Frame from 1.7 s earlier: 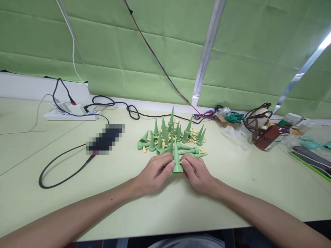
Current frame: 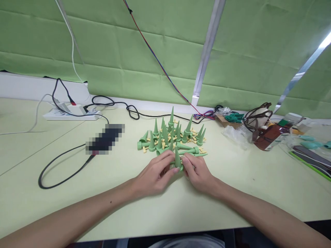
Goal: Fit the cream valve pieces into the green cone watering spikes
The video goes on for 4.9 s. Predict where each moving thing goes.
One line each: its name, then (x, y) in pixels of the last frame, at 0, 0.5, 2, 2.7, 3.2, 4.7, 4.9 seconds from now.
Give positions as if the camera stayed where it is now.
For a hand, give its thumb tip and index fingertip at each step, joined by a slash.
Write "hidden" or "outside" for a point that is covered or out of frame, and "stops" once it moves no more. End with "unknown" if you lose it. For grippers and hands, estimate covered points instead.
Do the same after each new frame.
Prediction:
left hand: (176, 168)/(173, 172) (177, 168)/(178, 171) (183, 167)/(181, 169) (180, 169)/(178, 172) (176, 172)/(173, 176) (183, 172)/(179, 173) (182, 171)/(179, 173)

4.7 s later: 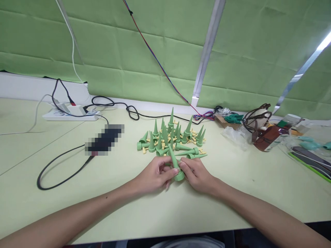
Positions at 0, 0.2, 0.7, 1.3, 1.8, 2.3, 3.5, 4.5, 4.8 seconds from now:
left hand: (183, 173)/(179, 174) (182, 172)/(179, 174) (179, 171)/(175, 175) (181, 170)/(178, 174) (182, 167)/(179, 174) (182, 167)/(181, 172) (182, 167)/(182, 172) (182, 165)/(180, 172) (183, 170)/(178, 174)

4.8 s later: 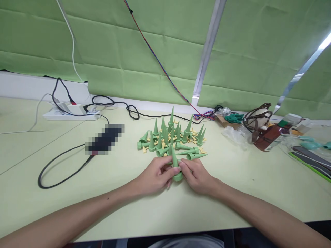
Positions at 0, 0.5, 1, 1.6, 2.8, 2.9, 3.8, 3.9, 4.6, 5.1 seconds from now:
green cone watering spike: (176, 165) (176, 165) (177, 162) (177, 158) (171, 146) (170, 147) (173, 149) stops
cream valve piece: hidden hidden hidden (179, 166) (173, 154) hidden hidden hidden hidden hidden
green cone watering spike: (160, 142) (160, 142) (160, 142) (160, 142) hidden hidden (160, 149) (160, 150) (156, 150) (161, 152)
green cone watering spike: (163, 152) (163, 152) (163, 152) (163, 152) (173, 161) (171, 163) (171, 163) (171, 163) (171, 163) (176, 158)
left hand: (183, 170)/(178, 174) (182, 166)/(180, 172) (183, 163)/(179, 167) (179, 157)/(178, 170) (171, 148)/(170, 149) (170, 148)/(168, 146) (163, 149)/(159, 152) (162, 149)/(159, 152) (160, 147)/(160, 144) (170, 161)/(175, 160)
right hand: (179, 164)/(186, 175) (180, 164)/(188, 174) (183, 161)/(188, 173) (174, 172)/(186, 178) (174, 173)/(184, 180) (174, 177)/(184, 184) (173, 182)/(185, 189) (173, 183)/(185, 188) (172, 182)/(184, 188) (180, 162)/(186, 172)

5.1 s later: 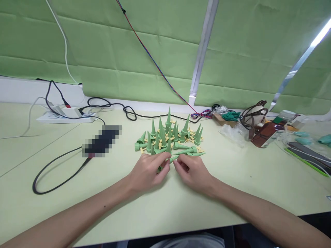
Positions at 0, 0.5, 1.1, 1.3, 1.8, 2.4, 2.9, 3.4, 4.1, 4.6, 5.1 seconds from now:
green cone watering spike: (195, 154) (199, 154) (203, 153) (202, 152) hidden hidden hidden (185, 160) (185, 160) (185, 160) (185, 153)
cream valve piece: (184, 165) (184, 165) (184, 165) (184, 165) (184, 165) hidden hidden (178, 177) hidden hidden (183, 173)
left hand: (167, 161)/(171, 161) (168, 165)/(172, 168) (169, 165)/(173, 169) (169, 165)/(173, 168) (169, 166)/(174, 168) (170, 165)/(174, 169) (171, 173)/(176, 177) (174, 175)/(181, 166) (179, 188)/(176, 191) (179, 180)/(182, 183) (176, 159)/(175, 170)
right hand: (176, 162)/(183, 171) (181, 158)/(179, 155) (184, 156)/(184, 154) (185, 156)/(183, 156) (184, 157)/(182, 157) (184, 158)/(181, 159) (182, 156)/(180, 159) (181, 160)/(177, 161) (180, 159)/(177, 162) (182, 164)/(177, 165) (183, 164)/(185, 157)

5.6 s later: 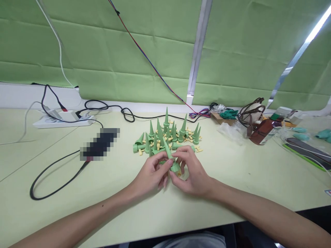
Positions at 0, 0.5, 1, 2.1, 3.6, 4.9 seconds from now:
green cone watering spike: (171, 158) (172, 163) (178, 173) (169, 167) (170, 168) (172, 171)
cream valve piece: (199, 149) (199, 149) (199, 149) (197, 149) hidden (171, 157)
left hand: (175, 159)/(173, 166) (174, 167)/(165, 172) (178, 180)/(171, 184) (174, 172)/(172, 165) (167, 163)/(170, 162) (166, 159)/(170, 162)
right hand: (173, 172)/(171, 157) (182, 153)/(181, 159) (179, 156)/(179, 164) (201, 150)/(199, 149) (188, 147)/(188, 151) (175, 159)/(173, 159)

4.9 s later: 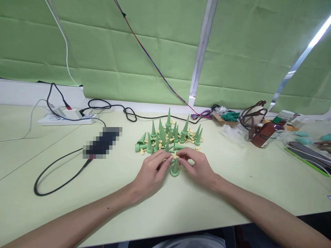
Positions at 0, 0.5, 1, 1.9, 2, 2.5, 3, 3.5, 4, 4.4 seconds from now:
green cone watering spike: (175, 168) (175, 168) (175, 168) (175, 168) (175, 168) (180, 168) (178, 169) (177, 171) (174, 166) (170, 162)
cream valve piece: (175, 156) (176, 157) (176, 158) (179, 156) (181, 154) (178, 157) (176, 161) (176, 162) (178, 160) (176, 159)
left hand: (170, 158)/(174, 161) (171, 159)/(177, 161) (171, 161)/(177, 165) (168, 159)/(173, 165) (168, 160)/(175, 164) (179, 175)/(180, 169) (178, 173)/(175, 178) (176, 176)/(174, 181) (175, 169)/(175, 173) (175, 165)/(173, 165)
right hand: (179, 158)/(176, 159) (179, 158)/(178, 160) (179, 158)/(180, 164) (180, 156)/(180, 162) (182, 153)/(182, 160) (181, 154)/(182, 161) (179, 157)/(180, 165) (178, 157)/(179, 165) (180, 155)/(180, 163) (180, 156)/(180, 162)

